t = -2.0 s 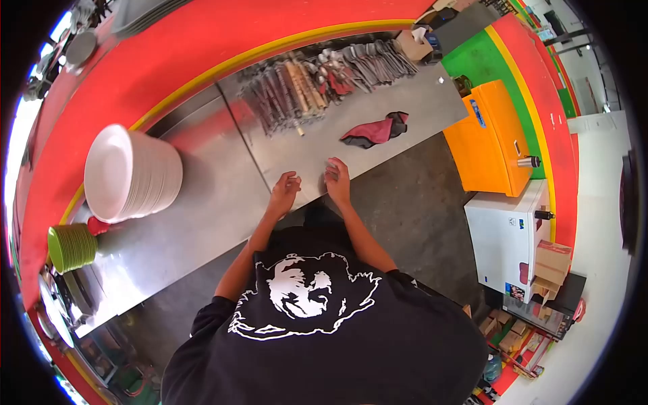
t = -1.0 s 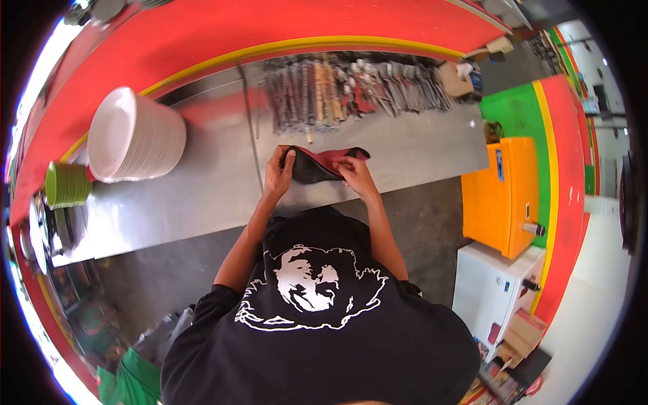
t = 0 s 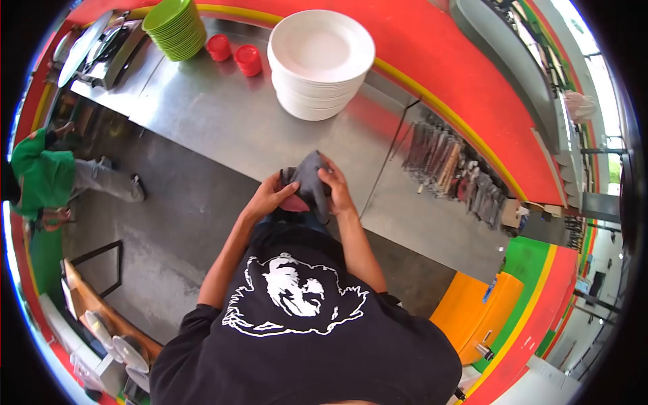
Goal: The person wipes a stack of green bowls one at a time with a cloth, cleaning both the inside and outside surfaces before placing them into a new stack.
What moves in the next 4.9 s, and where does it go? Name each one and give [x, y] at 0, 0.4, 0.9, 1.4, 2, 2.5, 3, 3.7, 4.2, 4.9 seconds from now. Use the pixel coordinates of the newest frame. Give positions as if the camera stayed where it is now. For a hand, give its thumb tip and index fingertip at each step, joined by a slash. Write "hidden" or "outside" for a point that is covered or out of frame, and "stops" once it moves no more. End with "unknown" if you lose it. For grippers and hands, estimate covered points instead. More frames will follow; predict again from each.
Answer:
gray and maroon cloth: [308, 184] [280, 163] [223, 126] [204, 117] [171, 89] [148, 52] [146, 57] [127, 55] [120, 61] [141, 48]
left hand: [296, 184]/[297, 176] [249, 148]/[256, 140] [219, 124]/[227, 109] [194, 100]/[195, 112] [163, 80]/[169, 82] [152, 70]/[158, 49] [136, 58]/[144, 49] [124, 47]/[127, 43] [123, 60]/[128, 56] [152, 13]/[157, 6]
right hand: [321, 167]/[318, 152] [314, 157]/[312, 154] [237, 127]/[242, 121] [223, 129]/[237, 111] [204, 79]/[192, 78] [146, 58]/[162, 45] [173, 68]/[177, 63] [147, 70]/[149, 65] [129, 74]/[143, 55] [162, 38]/[168, 32]

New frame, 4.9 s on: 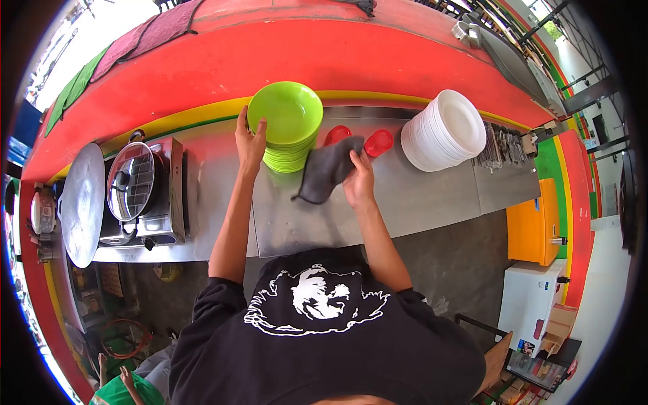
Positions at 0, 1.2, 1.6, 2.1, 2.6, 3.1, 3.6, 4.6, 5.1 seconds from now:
gray and maroon cloth: [326, 170] [361, 198] [346, 187] [355, 188] [334, 204] [342, 201] [328, 203] [361, 217] [324, 231]
green bowl: [286, 113] [312, 171] [332, 187] [336, 190] [337, 188] [330, 191] [332, 190] [353, 211] [321, 217]
left hand: [263, 118]/[246, 107] [276, 161]/[286, 149] [300, 169]/[314, 164] [312, 174]/[320, 166] [315, 174]/[320, 163] [311, 174]/[319, 162] [306, 174]/[313, 169] [333, 191]/[337, 191] [300, 211]/[311, 205]
right hand: [352, 151]/[349, 142] [380, 179]/[374, 170] [325, 213]/[323, 195] [318, 213]/[332, 188] [307, 240]/[311, 211] [318, 235]/[322, 211] [312, 245]/[312, 216] [361, 250]/[352, 230] [326, 262]/[313, 244]

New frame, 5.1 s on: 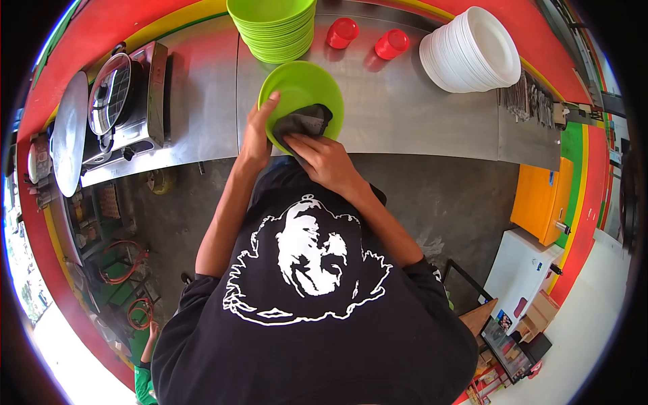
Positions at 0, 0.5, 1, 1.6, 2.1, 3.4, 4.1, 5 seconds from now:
gray and maroon cloth: [303, 124] [275, 121] [264, 123] [268, 117] [262, 120] [250, 108] [267, 108] [272, 106]
green bowl: [301, 106] [252, 112] [252, 111] [249, 109] [262, 108] [264, 97] [252, 100] [253, 97]
left hand: [271, 94]/[289, 91] [228, 94]/[246, 91] [230, 86]/[252, 86] [229, 89]/[249, 89] [238, 95]/[258, 94] [238, 88]/[255, 88] [228, 89]/[246, 86] [232, 97]/[246, 81]
right hand: [303, 163]/[286, 138] [267, 161]/[256, 137] [249, 160]/[245, 134] [253, 156]/[247, 129] [245, 158]/[243, 131] [216, 155]/[235, 118] [255, 150]/[246, 124] [252, 145]/[247, 118]

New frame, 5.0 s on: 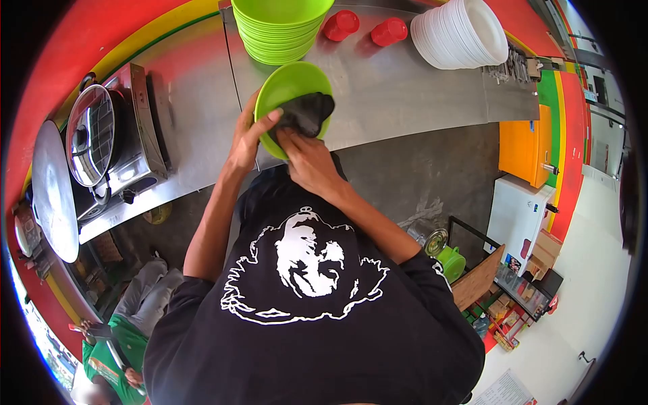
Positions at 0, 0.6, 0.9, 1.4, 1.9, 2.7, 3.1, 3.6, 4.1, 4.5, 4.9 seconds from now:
gray and maroon cloth: [305, 113] [312, 104] [294, 114] [321, 167] [339, 104] [330, 126] [342, 89] [357, 88] [360, 120] [365, 126] [359, 129]
green bowl: [294, 108] [290, 128] [288, 119] [296, 112] [299, 139] [297, 114] [304, 140] [324, 113] [345, 88] [351, 91] [349, 103]
left hand: [276, 112]/[275, 90] [265, 115]/[278, 111] [252, 100]/[276, 98] [243, 87]/[274, 87] [279, 91]/[297, 110] [254, 87]/[281, 100] [289, 82]/[301, 116] [313, 77]/[329, 110] [312, 87]/[325, 121] [328, 77]/[328, 115] [327, 82]/[318, 117]
right hand: [289, 158]/[281, 130] [290, 180]/[290, 120] [281, 181]/[274, 138] [330, 119]/[323, 117] [321, 152]/[318, 118] [307, 162]/[305, 144] [312, 121]/[312, 88] [334, 124]/[332, 88] [379, 81]/[355, 75] [371, 86]/[366, 69] [370, 83]/[356, 73]

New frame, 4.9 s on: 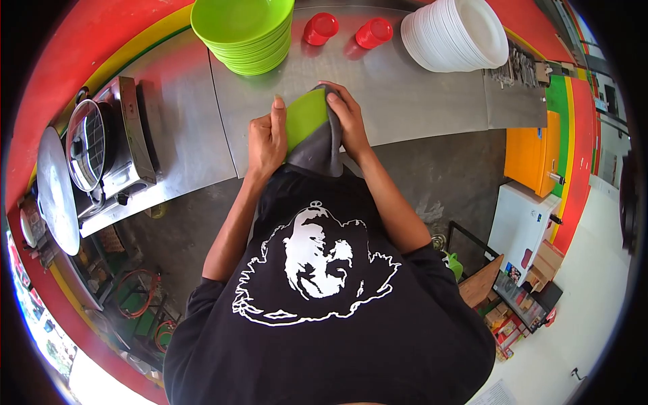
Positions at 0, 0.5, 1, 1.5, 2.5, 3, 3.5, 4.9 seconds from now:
gray and maroon cloth: [319, 145] [347, 151] [305, 155] [339, 166] [316, 148] [338, 132] [364, 112] [279, 57]
green bowl: [306, 118] [309, 123] [302, 132] [294, 143] [281, 127] [309, 110] [337, 90] [341, 92]
left hand: [278, 100]/[274, 135] [250, 118]/[264, 138] [281, 111]/[274, 135] [226, 123]/[240, 151] [249, 123]/[251, 105] [280, 105]/[278, 89] [310, 87]/[306, 72] [208, 25]/[189, 11]
right hand: [330, 96]/[319, 85] [358, 97]/[326, 97] [275, 125]/[294, 117] [338, 117]/[312, 118] [321, 124]/[324, 126] [345, 105]/[348, 110] [370, 86]/[372, 89] [278, 14]/[296, 13]

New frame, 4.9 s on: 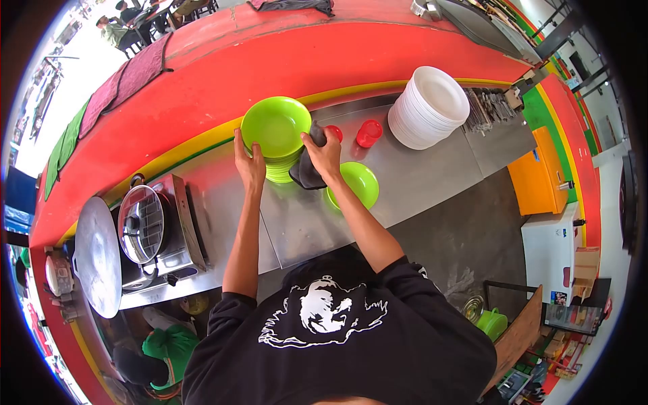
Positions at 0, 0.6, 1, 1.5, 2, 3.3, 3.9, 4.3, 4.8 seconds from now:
gray and maroon cloth: [308, 165] [313, 189] [329, 252] [338, 207] [311, 209] [313, 222] stops
green bowl: [275, 128] [291, 138] [308, 210] [320, 217] [319, 210] [310, 205] [305, 205] [304, 218] [298, 216]
left hand: [254, 142]/[238, 129] [265, 156]/[245, 134] [275, 207]/[286, 195] [293, 201]/[305, 196] [286, 195]/[298, 194] [286, 182]/[289, 180] [289, 208]/[292, 178] [285, 206]/[299, 191] [279, 205]/[293, 191]
right hand: [302, 134]/[313, 131] [325, 155]/[330, 154] [343, 224]/[338, 223] [317, 224]/[326, 204] [288, 237]/[293, 201] [291, 260]/[295, 222] [314, 245]/[297, 224] [320, 249]/[300, 228] [316, 246]/[298, 222]

